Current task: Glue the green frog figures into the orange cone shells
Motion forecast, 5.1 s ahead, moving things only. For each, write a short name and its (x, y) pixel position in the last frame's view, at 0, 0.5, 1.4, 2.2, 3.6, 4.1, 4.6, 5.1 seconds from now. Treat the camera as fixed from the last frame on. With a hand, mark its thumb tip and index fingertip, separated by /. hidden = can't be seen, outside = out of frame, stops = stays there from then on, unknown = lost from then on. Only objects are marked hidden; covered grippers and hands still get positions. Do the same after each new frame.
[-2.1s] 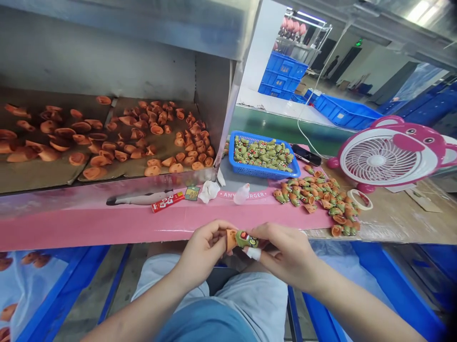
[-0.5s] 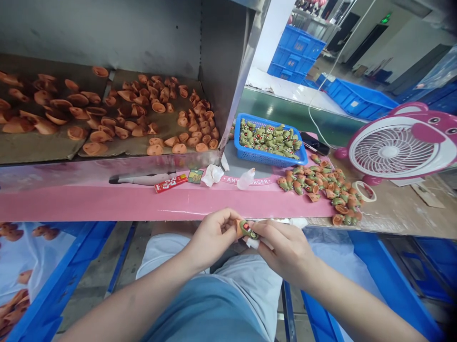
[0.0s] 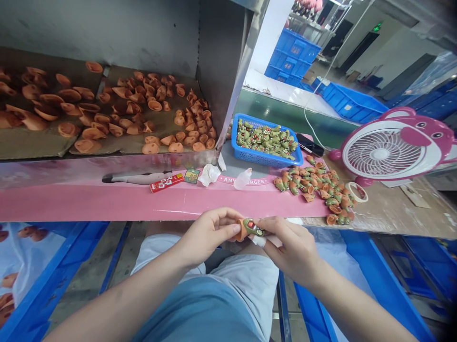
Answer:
orange cone shell: (242, 229) (245, 232) (245, 223) (247, 228) (244, 226) (249, 239) (245, 231) (248, 235)
green frog figure: (253, 228) (254, 231) (258, 225) (259, 234) (256, 235) (265, 249) (257, 239) (259, 239)
left hand: (244, 227)/(248, 224) (248, 230)/(248, 229) (238, 222)/(247, 219) (245, 225)/(248, 224) (250, 236)/(251, 223) (250, 252)/(252, 226) (250, 243)/(248, 225) (237, 238)/(245, 232)
right hand: (262, 235)/(254, 227) (263, 239)/(256, 233) (262, 232)/(262, 227) (268, 239)/(260, 228) (254, 242)/(258, 239) (267, 257)/(265, 246) (256, 246)/(258, 242) (273, 248)/(260, 240)

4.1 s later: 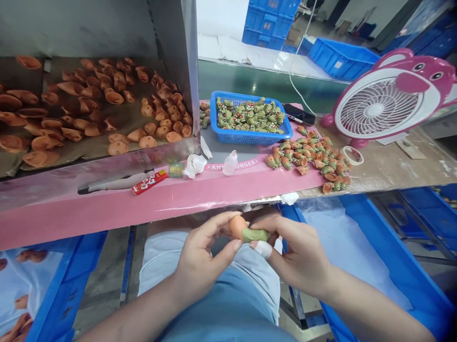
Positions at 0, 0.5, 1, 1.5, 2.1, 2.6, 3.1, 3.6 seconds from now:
orange cone shell: (237, 227) (234, 220) (234, 224) (234, 227) (234, 229) (232, 228) (233, 228) (252, 183)
green frog figure: (254, 235) (247, 225) (247, 226) (245, 223) (245, 227) (243, 226) (243, 226) (262, 184)
left hand: (239, 240)/(239, 213) (240, 231)/(237, 212) (224, 228)/(232, 221) (235, 225)/(235, 217) (236, 228)/(237, 222) (233, 225)/(235, 218) (234, 222)/(237, 219) (208, 214)/(212, 208)
right hand: (257, 242)/(253, 232) (246, 232)/(249, 227) (263, 232)/(247, 227) (254, 229)/(246, 214) (258, 234)/(246, 223) (255, 231)/(246, 220) (255, 233)/(247, 222) (266, 188)/(263, 181)

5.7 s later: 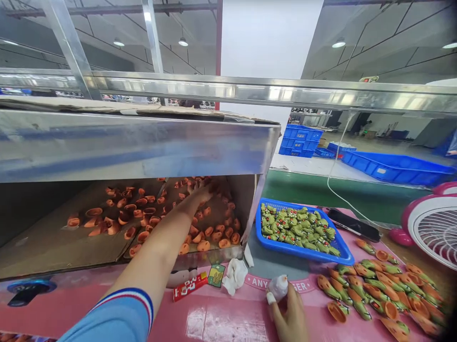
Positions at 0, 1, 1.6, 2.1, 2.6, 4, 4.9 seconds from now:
clear plastic glue bottle: (278, 288) (281, 290) (302, 300) outside hidden hidden hidden
right hand: (271, 295)/(277, 282) (273, 294)/(277, 281) (295, 299)/(302, 289) outside unknown

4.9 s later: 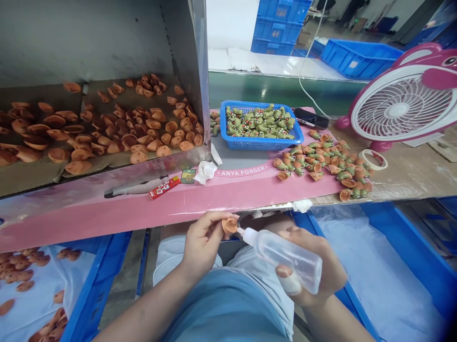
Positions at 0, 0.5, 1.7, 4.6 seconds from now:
clear plastic glue bottle: (286, 258) (284, 257) (283, 257) (237, 171)
right hand: (276, 263)/(288, 236) (275, 266)/(287, 235) (276, 263)/(283, 237) (255, 128)/(258, 125)

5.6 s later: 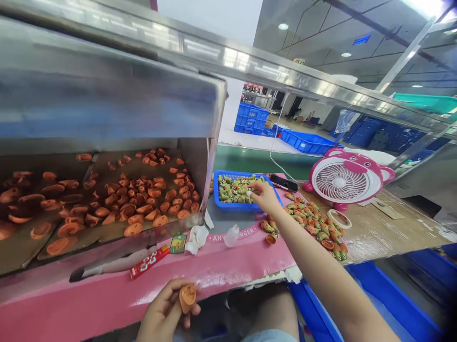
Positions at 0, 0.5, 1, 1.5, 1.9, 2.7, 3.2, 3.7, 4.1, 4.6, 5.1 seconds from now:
orange cone shell: hidden (214, 297) (218, 302) (218, 301) (220, 294) (229, 308) (229, 306) (228, 306) (222, 304) (228, 297) (226, 293)
green frog figure: (249, 193) (227, 298) (224, 300) (224, 301) (228, 292) (238, 300) (237, 299) (234, 301) (235, 297) (241, 296) (241, 300)
right hand: (247, 191)/(248, 187) (248, 308)/(230, 303) (245, 310)/(227, 303) (248, 308)/(228, 304) (247, 304)/(231, 294) (258, 307)/(242, 300) (257, 304)/(241, 298) (256, 309)/(237, 303) (249, 308)/(239, 298) (248, 302)/(248, 294) (251, 307)/(242, 294)

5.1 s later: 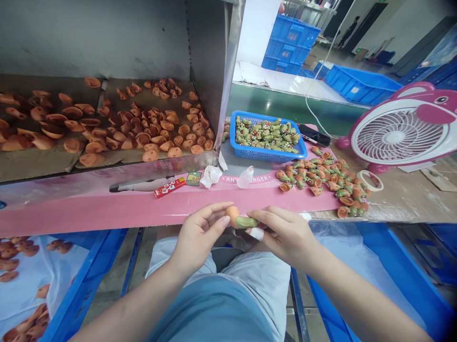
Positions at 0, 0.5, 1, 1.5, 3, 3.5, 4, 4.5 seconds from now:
orange cone shell: (232, 216) (234, 215) (236, 219) (237, 221) (247, 227) (243, 223) (267, 193) (272, 169)
green frog figure: (246, 222) (248, 223) (250, 228) (252, 229) (260, 237) (254, 233) (274, 201) (275, 176)
left hand: (232, 218)/(233, 207) (239, 227)/(236, 207) (238, 230)/(235, 207) (241, 232)/(241, 210) (245, 240)/(247, 221) (246, 235)/(246, 218) (239, 229)/(238, 208) (165, 152)/(169, 142)
right hand: (255, 229)/(248, 218) (256, 230)/(249, 221) (253, 237)/(250, 222) (253, 240)/(250, 227) (254, 241)/(257, 242) (254, 240)/(255, 238) (276, 203)/(275, 204) (242, 185)/(250, 171)

